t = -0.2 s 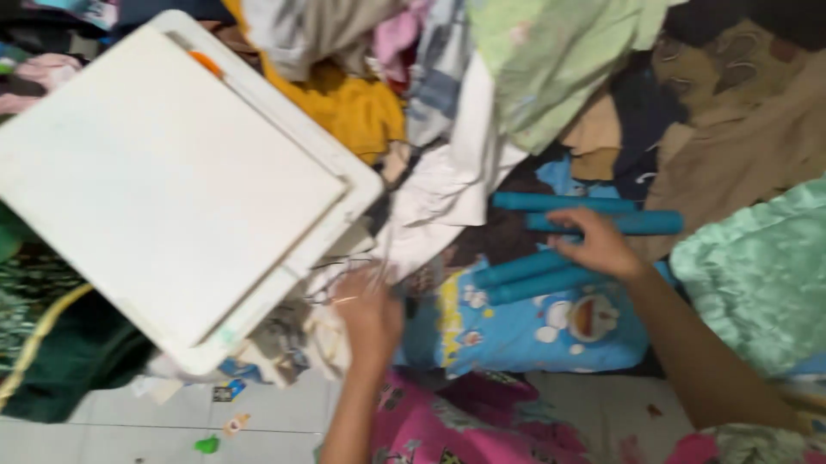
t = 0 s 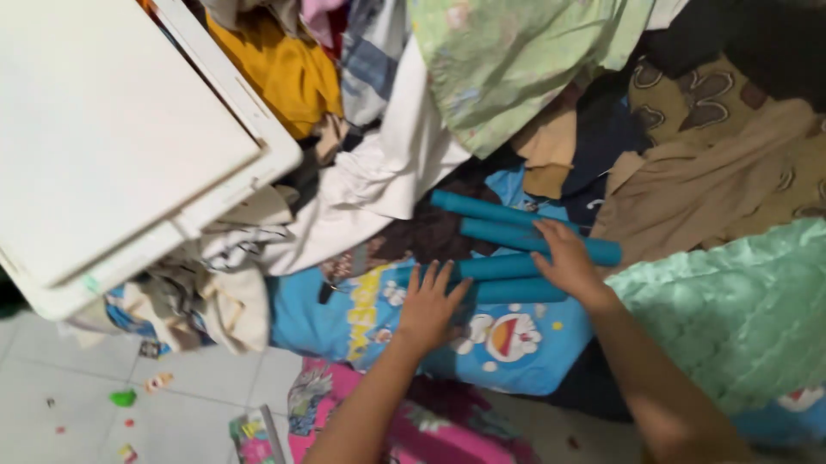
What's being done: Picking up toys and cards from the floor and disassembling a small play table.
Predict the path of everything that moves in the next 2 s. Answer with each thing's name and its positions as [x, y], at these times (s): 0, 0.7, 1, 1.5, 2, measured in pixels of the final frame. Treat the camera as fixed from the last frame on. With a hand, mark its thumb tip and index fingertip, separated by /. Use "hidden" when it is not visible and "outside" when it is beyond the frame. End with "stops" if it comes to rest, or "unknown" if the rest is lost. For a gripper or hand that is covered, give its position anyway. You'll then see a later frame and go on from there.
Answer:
pair of teal plastic table legs: [490, 280] [432, 352] outside outside outside
pair of teal plastic table legs: [527, 231] [494, 250] [350, 346] outside outside
left hand: [461, 330]/[470, 279] [427, 411]/[416, 377] outside outside outside
right hand: [531, 254]/[533, 216] [514, 282]/[479, 237] [379, 368]/[350, 337] outside outside

